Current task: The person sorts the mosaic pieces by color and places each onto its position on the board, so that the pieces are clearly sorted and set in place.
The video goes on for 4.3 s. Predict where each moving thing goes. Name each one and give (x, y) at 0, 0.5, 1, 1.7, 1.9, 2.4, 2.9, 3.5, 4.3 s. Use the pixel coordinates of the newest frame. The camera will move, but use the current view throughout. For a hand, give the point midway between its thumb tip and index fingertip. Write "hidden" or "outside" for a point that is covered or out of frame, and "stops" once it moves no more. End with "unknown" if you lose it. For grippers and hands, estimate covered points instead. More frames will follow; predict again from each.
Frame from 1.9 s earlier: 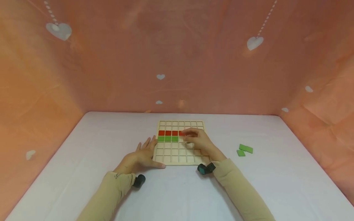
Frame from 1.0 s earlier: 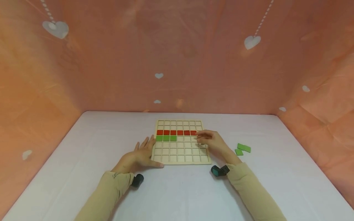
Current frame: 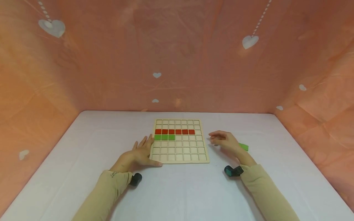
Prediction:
green square mosaic tile: hidden hidden hidden hidden hidden (238, 146) (239, 145) (234, 144) (226, 142)
right hand: (208, 138) (215, 139) (222, 140) (231, 143) (234, 144) (237, 148) (237, 146) (233, 145) (224, 142)

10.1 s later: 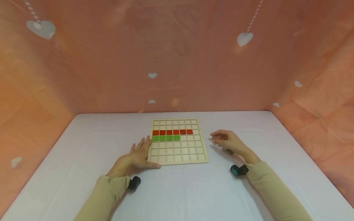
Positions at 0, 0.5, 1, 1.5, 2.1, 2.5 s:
green square mosaic tile: (230, 151) (230, 151) (230, 151) (232, 151) (223, 146) (213, 144)
right hand: (210, 139) (219, 142) (227, 147) (229, 151) (220, 147) (210, 145)

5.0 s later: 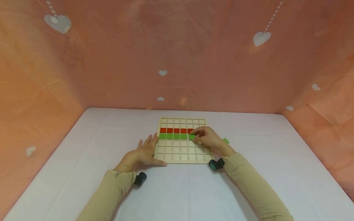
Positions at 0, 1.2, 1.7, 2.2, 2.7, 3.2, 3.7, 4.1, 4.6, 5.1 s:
green square mosaic tile: (226, 141) (226, 141) (226, 141) (226, 141) (226, 141) (226, 141) (225, 142) (223, 143) (224, 140) (219, 138)
right hand: (190, 138) (194, 136) (204, 135) (214, 136) (220, 137) (223, 141) (222, 142) (222, 143) (224, 141) (218, 138)

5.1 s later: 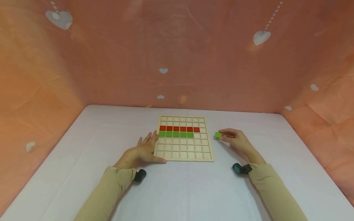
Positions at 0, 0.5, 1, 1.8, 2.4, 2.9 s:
green square mosaic tile: (218, 135) (210, 134) (204, 135) (199, 135) stops
right hand: (218, 136) (209, 135) (204, 135) (198, 136) stops

